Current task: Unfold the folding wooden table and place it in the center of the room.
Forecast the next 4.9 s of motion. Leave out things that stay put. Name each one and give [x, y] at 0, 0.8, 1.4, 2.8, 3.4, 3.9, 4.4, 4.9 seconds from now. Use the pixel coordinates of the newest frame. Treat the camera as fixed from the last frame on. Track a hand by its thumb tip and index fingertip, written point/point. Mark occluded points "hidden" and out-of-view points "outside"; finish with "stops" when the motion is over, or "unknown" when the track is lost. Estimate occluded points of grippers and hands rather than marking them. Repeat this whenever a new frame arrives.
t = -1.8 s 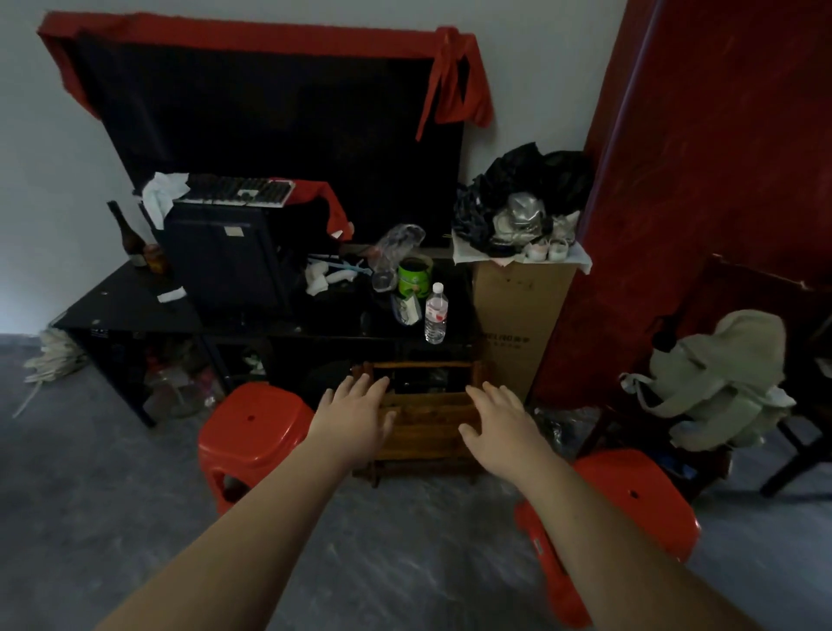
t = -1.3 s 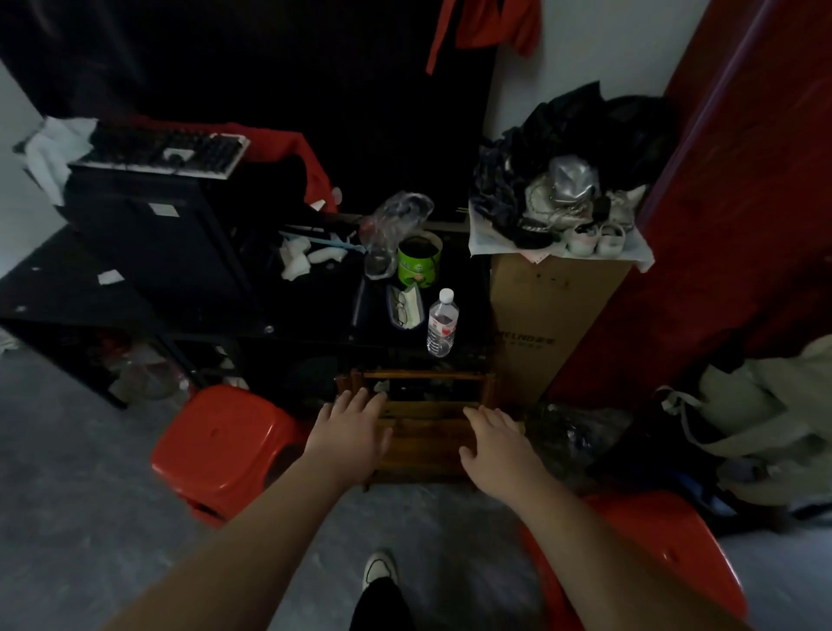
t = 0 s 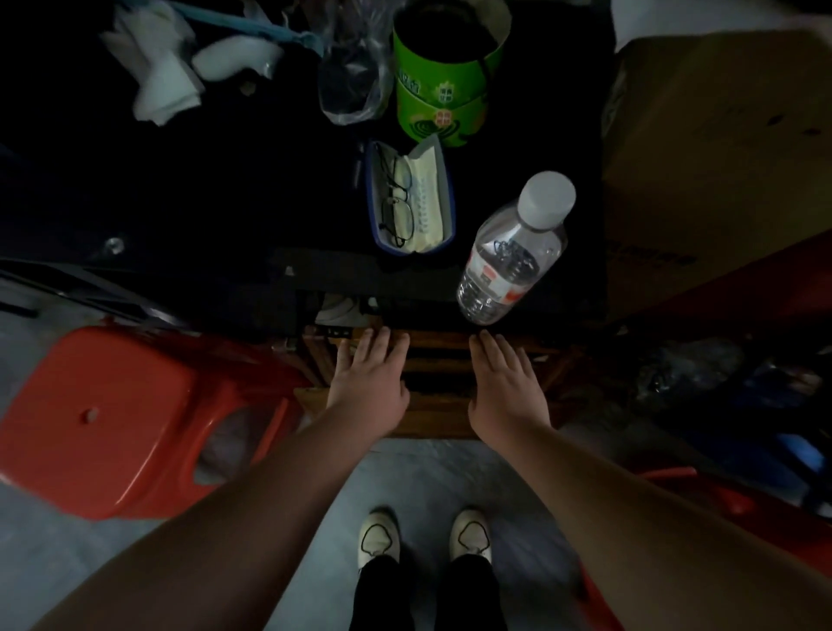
folding wooden table: [435, 390] [439, 445] [429, 488] outside outside outside outside outside
left hand: [405, 375]/[402, 326] [394, 466]/[388, 454] [361, 567]/[350, 551] unknown
right hand: [476, 388]/[478, 327] [474, 468]/[484, 452] [480, 562]/[489, 533] unknown

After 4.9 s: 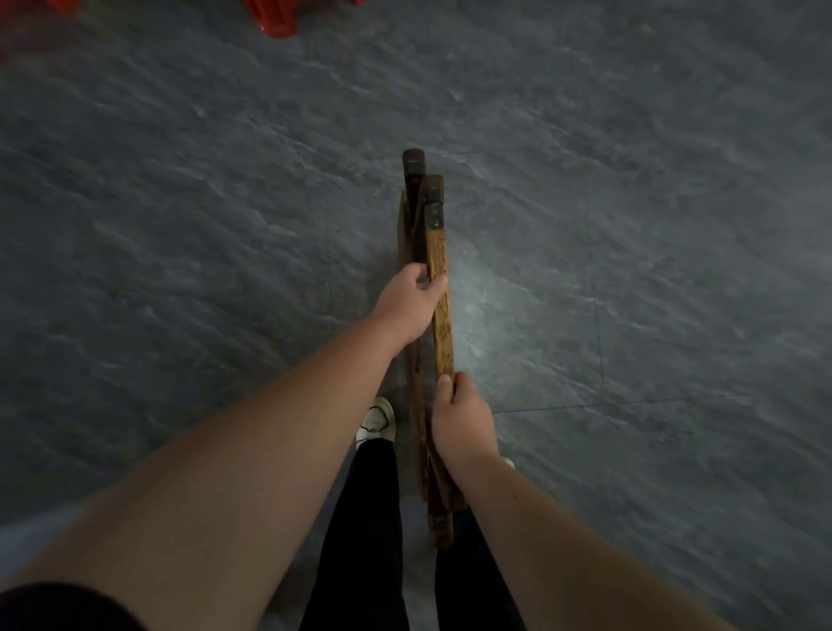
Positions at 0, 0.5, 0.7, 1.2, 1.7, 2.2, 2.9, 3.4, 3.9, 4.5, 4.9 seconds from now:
folding wooden table: [429, 349] [430, 331] [430, 331] [430, 331] [430, 331] [430, 331] [429, 362] [433, 360] [435, 369] [425, 377] [405, 387]
left hand: [445, 272]/[438, 273] [392, 402]/[381, 374] [378, 468]/[365, 429] [381, 560]/[367, 505] outside/[361, 584] [423, 508]/[403, 470] [419, 486]/[398, 450] [384, 485]/[365, 451] [355, 493]/[345, 456] [290, 515]/[293, 484] [279, 538]/[302, 498]
right hand: [446, 373]/[440, 396] [491, 418]/[495, 384] [514, 457]/[509, 406] [514, 570]/[516, 512] outside/[519, 594] [462, 510]/[479, 470] [454, 482]/[467, 451] [504, 487]/[511, 454] [545, 504]/[552, 467] [594, 518]/[579, 477] [565, 524]/[535, 485]

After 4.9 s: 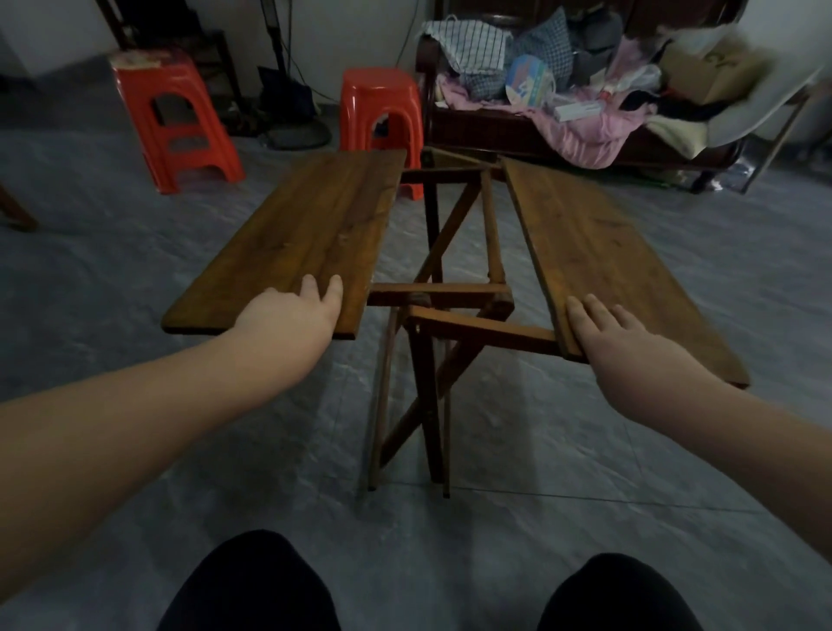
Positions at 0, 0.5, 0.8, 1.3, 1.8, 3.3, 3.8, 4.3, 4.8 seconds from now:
folding wooden table: [442, 267] [417, 264] [425, 258] [429, 280] [432, 291] [447, 310] stops
left hand: [298, 324]/[343, 267] [259, 309]/[315, 249] [277, 330]/[328, 263] [295, 369]/[341, 301] [329, 408]/[362, 344] [417, 431]/[426, 386] [417, 421]/[424, 376] [418, 419]/[426, 374] [397, 430]/[415, 381]
right hand: [614, 362]/[572, 294] [562, 340]/[517, 272] [538, 342]/[501, 268] [515, 394]/[484, 318] [508, 419]/[484, 348] [477, 430]/[474, 397] [474, 423]/[471, 389] [476, 421]/[471, 388] [492, 433]/[484, 380]

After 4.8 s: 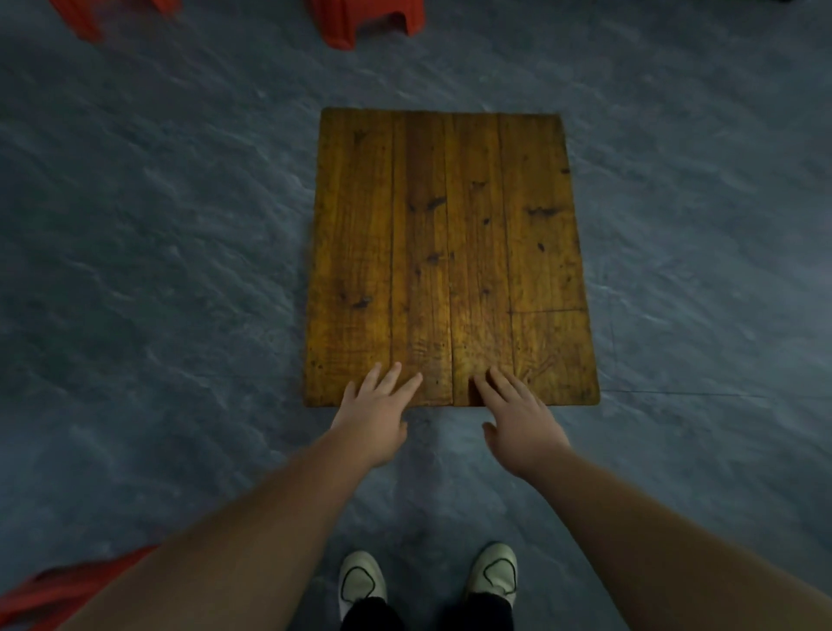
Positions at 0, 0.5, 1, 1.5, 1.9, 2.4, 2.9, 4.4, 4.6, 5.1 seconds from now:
folding wooden table: [449, 254] [448, 248] [446, 233] [445, 201] stops
left hand: [404, 416]/[418, 367] [398, 397]/[411, 349] [395, 374]/[412, 327] [391, 334]/[409, 288] [395, 335]/[411, 289] [394, 332]/[414, 297] [430, 231]/[421, 183] outside outside outside
right hand: [484, 417]/[481, 365] [476, 397]/[472, 354] [480, 378]/[471, 332] [470, 333]/[466, 292] [473, 336]/[468, 294] [480, 332]/[469, 303] [472, 235]/[487, 194] outside outside outside

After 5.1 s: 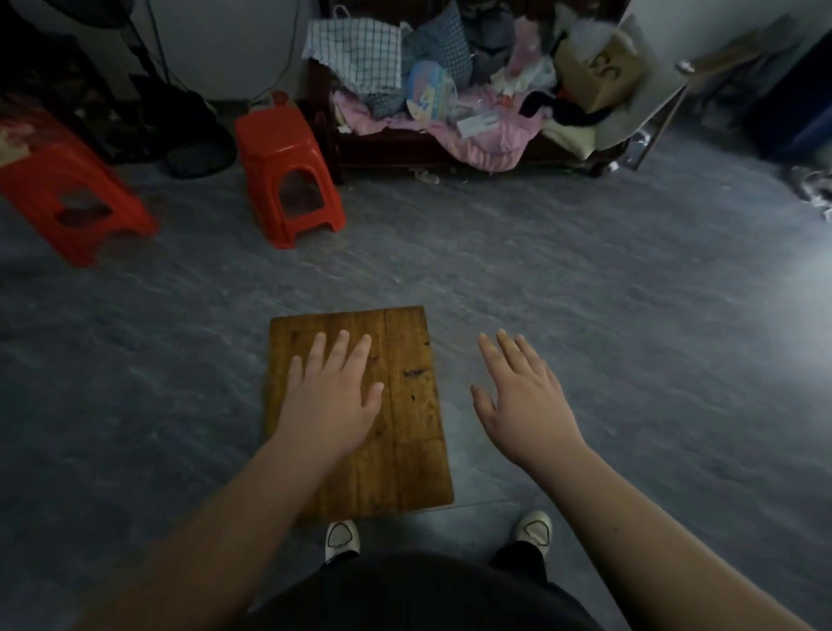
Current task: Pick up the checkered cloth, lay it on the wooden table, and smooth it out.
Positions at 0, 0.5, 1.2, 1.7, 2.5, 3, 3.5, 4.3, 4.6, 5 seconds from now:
white checkered cloth: [356, 52] [356, 52] [356, 52] [356, 52] [356, 52] [356, 52] [356, 52] [361, 19] outside outside
left hand: [379, 375]/[364, 327] [649, 313]/[623, 268] [545, 168]/[520, 141] [492, 58]/[465, 53] outside outside [370, 56]/[364, 55] [379, 31]/[366, 11] outside outside
right hand: [475, 377]/[487, 328] [715, 335]/[722, 286] [610, 152]/[610, 117] [532, 62]/[532, 37] outside outside [393, 58]/[398, 65] [381, 14]/[381, 24] outside outside

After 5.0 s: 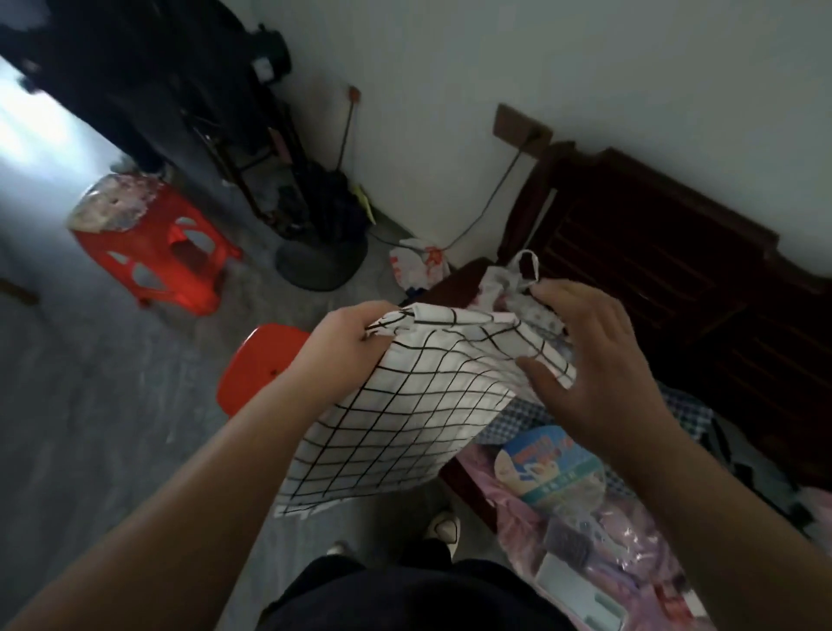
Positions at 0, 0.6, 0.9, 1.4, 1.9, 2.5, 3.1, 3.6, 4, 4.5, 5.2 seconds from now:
white checkered cloth: [416, 397] [136, 509] outside outside outside outside hidden hidden outside outside hidden
left hand: [392, 330]/[405, 337] outside outside outside outside unknown
right hand: [519, 354]/[533, 289] [49, 449]/[26, 476] outside outside outside outside unknown

